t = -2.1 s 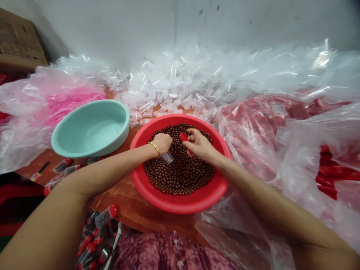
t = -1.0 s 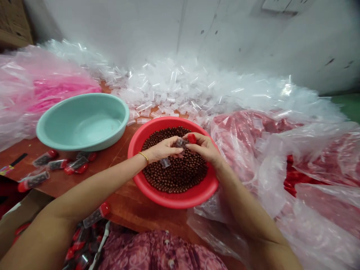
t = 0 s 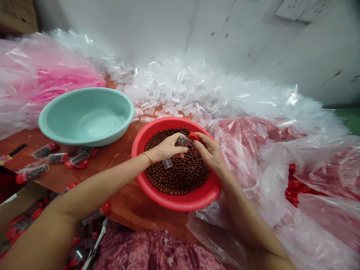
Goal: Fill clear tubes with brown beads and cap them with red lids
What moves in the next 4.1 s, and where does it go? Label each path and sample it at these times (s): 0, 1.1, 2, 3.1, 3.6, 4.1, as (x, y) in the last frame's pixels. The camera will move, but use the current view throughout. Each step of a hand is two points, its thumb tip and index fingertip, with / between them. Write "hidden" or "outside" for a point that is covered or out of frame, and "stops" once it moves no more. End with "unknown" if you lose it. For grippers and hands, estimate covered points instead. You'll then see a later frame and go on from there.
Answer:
clear plastic tube: (183, 142) (183, 147) (186, 158) hidden hidden hidden
red lid: hidden (190, 141) (193, 156) hidden hidden hidden
left hand: (188, 151)/(187, 144) (188, 154)/(186, 149) (184, 165)/(184, 163) unknown

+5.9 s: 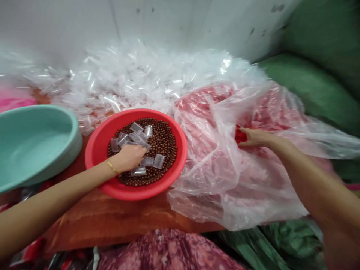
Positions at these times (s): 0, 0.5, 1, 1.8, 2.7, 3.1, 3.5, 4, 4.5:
handful of red lids: hidden hidden (271, 128) (147, 130) (149, 154) stops
clear plastic tube: hidden hidden hidden hidden (145, 138) (141, 140) (137, 138) (142, 143) (142, 142)
red lid: hidden hidden hidden hidden (156, 121) (159, 127) (156, 126) (151, 123) (148, 134)
left hand: (141, 157)/(143, 156) (144, 164)/(144, 160) (143, 164)/(142, 157) (141, 165)/(140, 165) (149, 146)/(151, 137) (142, 149)/(148, 135) (141, 147)/(144, 133) (148, 150)/(148, 141) (149, 150)/(150, 142)

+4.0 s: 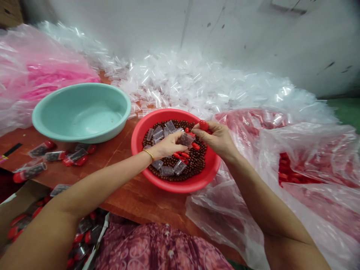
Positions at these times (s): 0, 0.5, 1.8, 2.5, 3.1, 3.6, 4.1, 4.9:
clear plastic tube: (185, 140) (185, 140) (182, 137) (182, 135) (183, 138) (181, 141) (186, 155) (95, 159)
red lid: (204, 125) (198, 134) (206, 131) (195, 133) (189, 132) (188, 138) (193, 154) (105, 155)
left hand: (188, 149)/(191, 141) (190, 149)/(192, 142) (180, 124)/(192, 135) (186, 143)/(189, 138) (188, 150)/(189, 143) (185, 150)/(184, 146) (186, 163)/(183, 161) (101, 161)/(95, 160)
right hand: (193, 131)/(194, 132) (194, 137)/(192, 138) (202, 135)/(201, 137) (200, 127)/(205, 130) (194, 141)/(189, 132) (192, 149)/(183, 137) (196, 123)/(179, 125) (192, 156)/(186, 155)

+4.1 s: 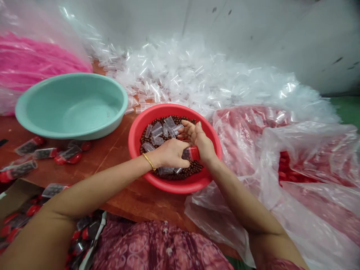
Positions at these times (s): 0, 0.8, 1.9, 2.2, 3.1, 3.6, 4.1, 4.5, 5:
clear plastic tube: (186, 154) (88, 158) hidden hidden hidden hidden hidden hidden hidden
red lid: (193, 153) (98, 154) hidden hidden hidden hidden hidden hidden hidden
clear plastic tube: hidden hidden (188, 154) (193, 145) (183, 136) (181, 135) (179, 144) (182, 148) (182, 160)
red lid: hidden hidden (201, 122) (213, 122) (195, 126) (189, 131) (187, 143) (190, 147) (189, 160)
left hand: (185, 163)/(183, 160) (94, 161)/(88, 159) (194, 155)/(190, 156) (192, 151)/(191, 147) (187, 143)/(188, 139) (186, 144)/(186, 138) (186, 150)/(184, 146) (182, 156)/(180, 152) (181, 163)/(181, 155)
right hand: (198, 120)/(179, 122) (191, 154)/(185, 153) (194, 128)/(194, 126) (203, 123)/(198, 125) (197, 132)/(194, 125) (193, 138)/(186, 127) (191, 151)/(185, 135) (198, 140)/(186, 138) (186, 129)/(172, 128)

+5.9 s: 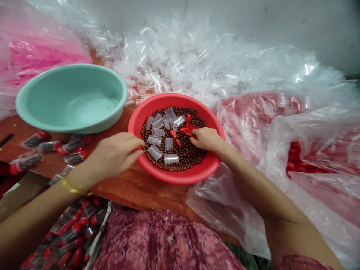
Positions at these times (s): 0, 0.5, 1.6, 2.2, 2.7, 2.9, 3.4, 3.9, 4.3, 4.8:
clear plastic tube: (155, 153) hidden (192, 135) (190, 132) (186, 118) (186, 117) (189, 125) (193, 129) (192, 128) (191, 126)
red lid: (187, 131) (189, 128) (215, 106) (225, 121) hidden hidden hidden (224, 115) (197, 118) (196, 117)
left hand: (140, 151)/(141, 149) (175, 163)/(176, 159) (194, 142)/(195, 137) (196, 139)/(193, 131) (191, 127)/(191, 116) (190, 128)/(191, 117) (194, 134)/(195, 127) (197, 140)/(197, 132) (196, 137)/(197, 129) (197, 134)/(192, 131)
right hand: (192, 137)/(193, 138) (191, 132)/(192, 134) (209, 111)/(203, 113) (206, 118)/(210, 117) (193, 145)/(191, 146) (190, 146)/(189, 148) (194, 114)/(189, 116) (224, 99)/(214, 104) (210, 106)/(197, 115) (203, 129)/(197, 118)

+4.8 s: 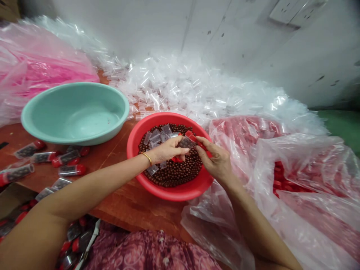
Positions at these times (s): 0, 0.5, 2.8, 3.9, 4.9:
clear plastic tube: (187, 143) (186, 146) (72, 169) hidden hidden
red lid: (191, 136) (193, 141) (84, 169) hidden hidden
clear plastic tube: hidden hidden (162, 162) hidden (182, 150)
red lid: hidden hidden (177, 149) (187, 135) (196, 136)
left hand: (192, 151)/(188, 149) (192, 154)/(189, 150) (82, 173)/(80, 170) (177, 171)/(175, 169) (185, 157)/(185, 153)
right hand: (197, 147)/(192, 137) (200, 154)/(193, 143) (177, 154)/(183, 154) (188, 139)/(187, 141) (190, 144)/(186, 139)

